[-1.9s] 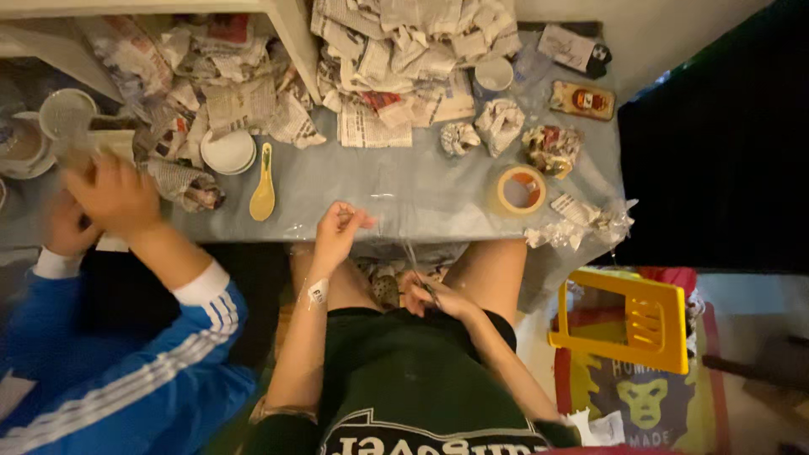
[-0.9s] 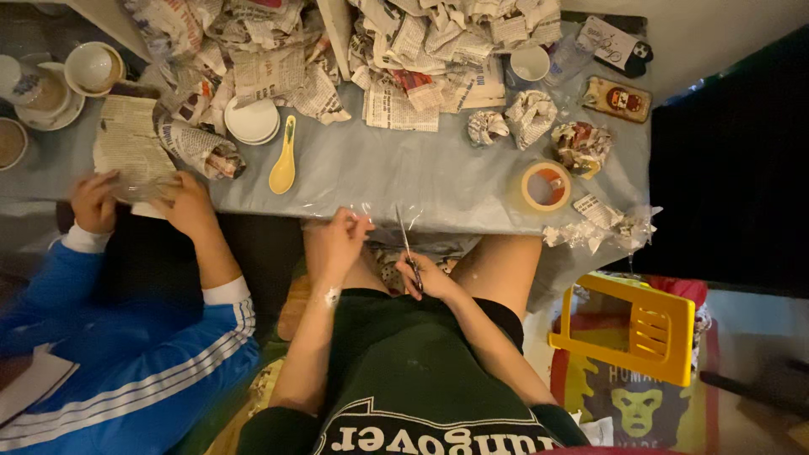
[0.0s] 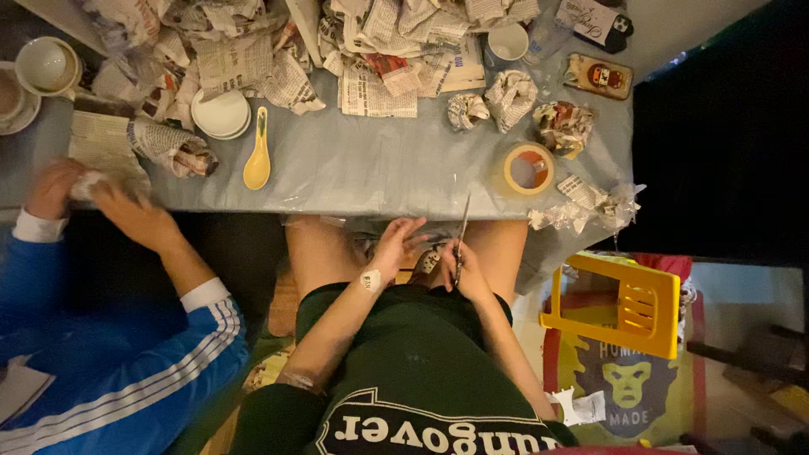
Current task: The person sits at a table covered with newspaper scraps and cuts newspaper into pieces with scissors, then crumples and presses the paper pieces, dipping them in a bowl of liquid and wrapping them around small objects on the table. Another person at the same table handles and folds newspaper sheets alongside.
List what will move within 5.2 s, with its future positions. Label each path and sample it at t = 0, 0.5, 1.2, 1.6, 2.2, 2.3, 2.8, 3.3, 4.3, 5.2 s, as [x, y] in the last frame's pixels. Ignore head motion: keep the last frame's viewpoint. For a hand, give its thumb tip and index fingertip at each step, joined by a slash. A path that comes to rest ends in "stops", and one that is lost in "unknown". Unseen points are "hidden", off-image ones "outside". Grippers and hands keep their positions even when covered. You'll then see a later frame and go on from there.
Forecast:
black-handled scissors: [460, 244] [461, 242] [457, 242] [461, 239] [455, 243] [458, 238] [442, 233] [446, 236] [482, 236] [472, 212]
strip of clear tape: [432, 235] [434, 237] [429, 236] [426, 239] [418, 237] [412, 238] [411, 241] [399, 244] [415, 239] [435, 222]
left hand: [410, 216]/[412, 217] [413, 216]/[421, 213] [409, 219]/[414, 224] [412, 240]/[409, 245] [388, 232]/[386, 232] [390, 238]/[386, 236] [394, 249]/[400, 243] [375, 239]/[375, 239] [383, 235]/[382, 237] [414, 209]/[419, 222]
right hand: [444, 250]/[445, 257] [443, 251]/[447, 257] [440, 253]/[444, 258] [442, 244]/[447, 249] [436, 243]/[445, 244] [440, 245]/[451, 244] [416, 247]/[436, 232] [418, 247]/[440, 235] [439, 252]/[467, 239] [459, 216]/[471, 210]

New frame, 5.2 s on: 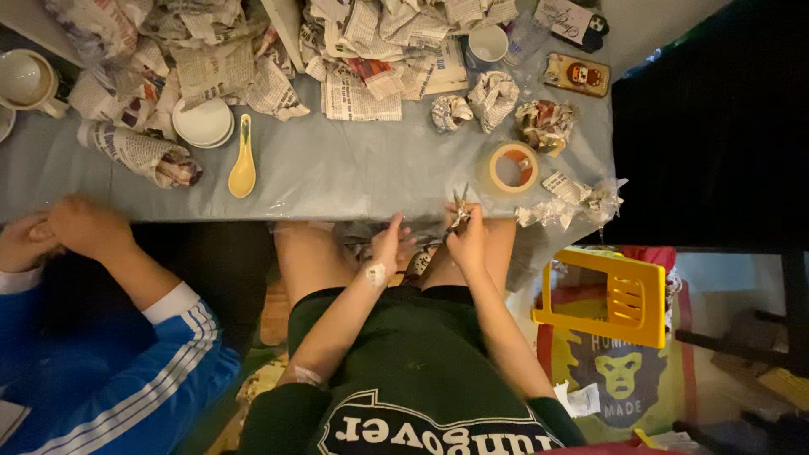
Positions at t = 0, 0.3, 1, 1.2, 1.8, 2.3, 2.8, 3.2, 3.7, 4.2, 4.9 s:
black-handled scissors: [460, 212] [460, 213] [446, 233] [446, 231] [515, 243] [511, 229] [455, 237] [447, 222] [457, 276] [417, 245] [418, 252]
strip of clear tape: [425, 224] [420, 226] [407, 237] [408, 238] [443, 227] [480, 228] [434, 238] [418, 227] [402, 233] [395, 234] [299, 111]
left hand: [403, 211]/[408, 224] [402, 207]/[410, 222] [395, 222]/[402, 216] [394, 225]/[402, 215] [438, 226]/[443, 225] [472, 220]/[477, 228] [424, 231]/[435, 239] [393, 227]/[407, 230] [397, 235]/[399, 230] [392, 221]/[397, 222] [318, 137]/[295, 105]
right hand: [448, 216]/[460, 210] [443, 227]/[439, 202] [427, 249]/[417, 214] [427, 250]/[418, 217] [508, 224]/[518, 224] [501, 207]/[504, 211] [442, 225]/[448, 227] [420, 220]/[434, 214] [445, 280]/[442, 268] [416, 255]/[406, 264] [406, 261]/[409, 268]

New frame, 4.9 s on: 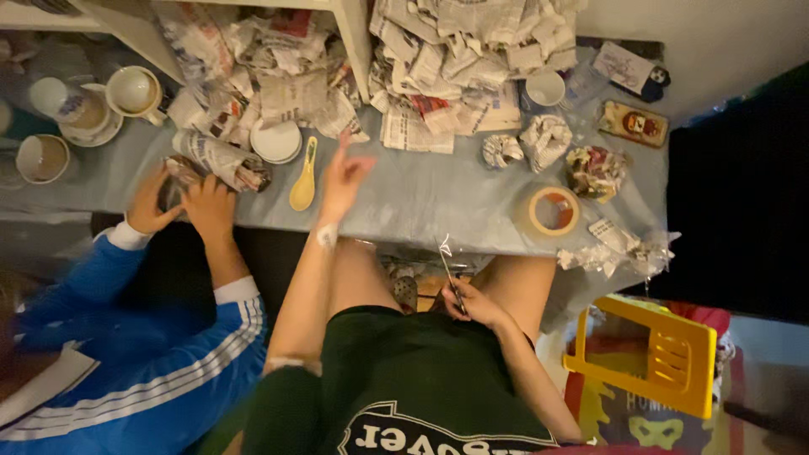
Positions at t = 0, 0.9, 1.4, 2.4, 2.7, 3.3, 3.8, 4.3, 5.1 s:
black-handled scissors: [453, 281] [451, 279] [446, 278] [459, 286] [474, 285] [461, 256] [457, 256] stops
strip of clear tape: [358, 136] outside hidden hidden hidden hidden hidden hidden hidden
short piece of clear tape: hidden hidden hidden [460, 230] [463, 228] [448, 219] [434, 222] [302, 25] hidden
left hand: [372, 161]/[354, 130] outside [351, 67]/[335, 47] [468, 237]/[472, 222] [467, 216]/[467, 221] [446, 213]/[446, 221] [443, 212]/[438, 223] [303, 31]/[291, 8] outside
right hand: [440, 288]/[442, 295] [433, 278]/[432, 281] [429, 278]/[431, 282] [443, 292]/[446, 295] [460, 295]/[452, 295] [445, 257]/[439, 262] [442, 258]/[440, 267] [445, 258]/[445, 268] [438, 254]/[438, 262]

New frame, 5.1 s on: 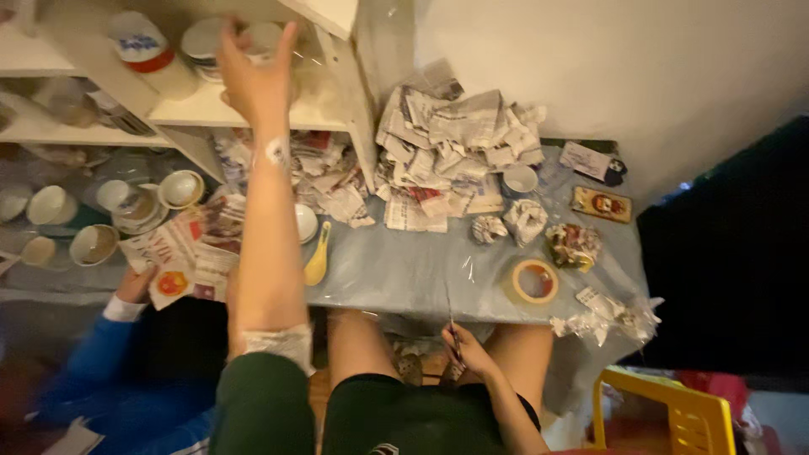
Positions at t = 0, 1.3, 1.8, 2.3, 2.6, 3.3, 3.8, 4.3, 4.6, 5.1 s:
black-handled scissors: [454, 332] [479, 341] [470, 310] [474, 310] [479, 316] [477, 315] [468, 323] [476, 353] [487, 345] [484, 313]
short piece of clear tape: hidden [465, 264] [462, 272] [454, 270] [440, 254] [321, 136] hidden hidden hidden hidden
left hand: [290, 24]/[226, 9] [465, 255]/[464, 232] [465, 267]/[449, 240] [463, 266]/[452, 244] [448, 254]/[449, 238] [299, 122]/[292, 130] [293, 152]/[297, 156] [483, 274]/[472, 249] [475, 268]/[474, 267] [475, 271]/[468, 276]
right hand: [440, 326]/[440, 334] [466, 332]/[459, 343] [462, 306]/[445, 318] [457, 304]/[456, 318] [462, 310]/[460, 322] [463, 311]/[463, 321] [455, 318]/[453, 330] [460, 348]/[460, 357] [474, 342]/[462, 353] [471, 298]/[457, 312]

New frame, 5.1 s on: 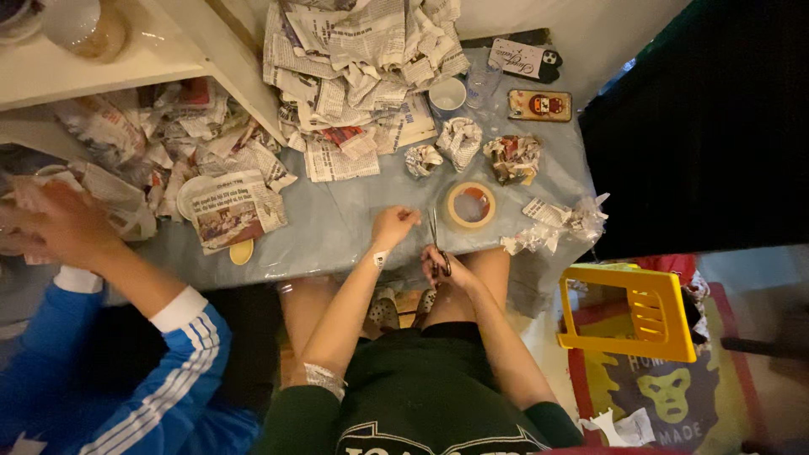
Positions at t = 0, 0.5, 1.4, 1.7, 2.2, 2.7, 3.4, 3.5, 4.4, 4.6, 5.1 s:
black-handled scissors: [437, 248] [435, 250] [437, 263] [436, 257] [441, 257] [444, 264] [474, 268] [494, 239] [460, 192] [465, 215] [460, 215]
short piece of clear tape: [423, 217] [417, 221] [333, 173] [247, 146] [281, 122] [275, 128] hidden hidden hidden hidden hidden
short piece of clear tape: hidden hidden hidden hidden hidden hidden hidden hidden [414, 221] [413, 228] [391, 226]
left hand: [423, 206]/[418, 213] [416, 204]/[411, 210] [342, 171]/[331, 170] [250, 141]/[243, 140] [279, 118]/[274, 117] [281, 121]/[278, 124] [352, 191]/[338, 176] [412, 230]/[403, 200] [406, 218]/[400, 221] [403, 219]/[397, 220] [385, 227]/[381, 227]
right hand: [420, 236]/[411, 253] [415, 245]/[418, 256] [418, 264]/[419, 269] [418, 255]/[418, 264] [423, 257]/[423, 266] [426, 261]/[427, 269] [455, 270]/[454, 263] [470, 242]/[477, 239] [452, 207]/[472, 188] [463, 230]/[465, 193] [439, 222]/[468, 193]

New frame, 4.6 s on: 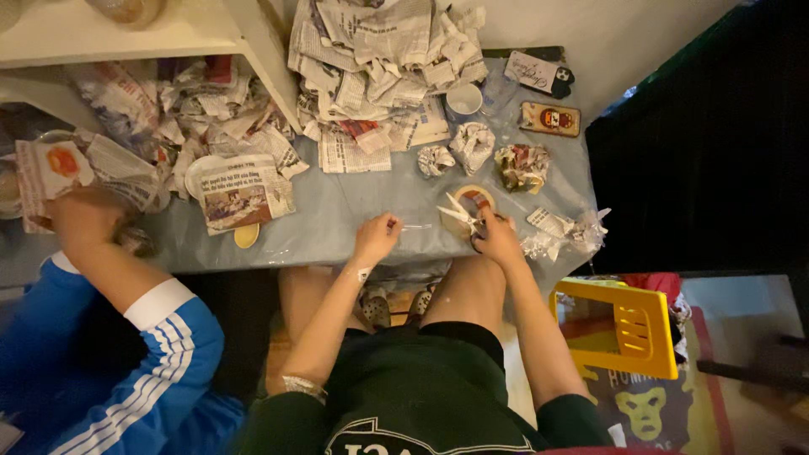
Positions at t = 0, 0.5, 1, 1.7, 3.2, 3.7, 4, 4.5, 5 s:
black-handled scissors: [469, 219] [466, 218] [416, 260] [418, 274] [495, 257] [480, 221] [478, 255] [436, 257] [428, 251]
short piece of clear tape: [416, 227] [394, 224] [395, 237] [242, 134] hidden hidden hidden hidden hidden
left hand: [407, 217]/[401, 218] [388, 224]/[384, 224] [388, 222]/[392, 233] [229, 127]/[232, 125] [447, 216]/[444, 208] [443, 219]/[438, 200] [434, 209]/[434, 200] [431, 202]/[432, 209] [419, 200]/[426, 209]
right hand: [466, 233]/[471, 197] [444, 223]/[475, 197] [399, 261]/[397, 269] [398, 273]/[403, 279] [471, 256]/[486, 254] [466, 223]/[478, 213] [458, 239]/[463, 235] [422, 254]/[413, 270] [424, 239]/[399, 250]

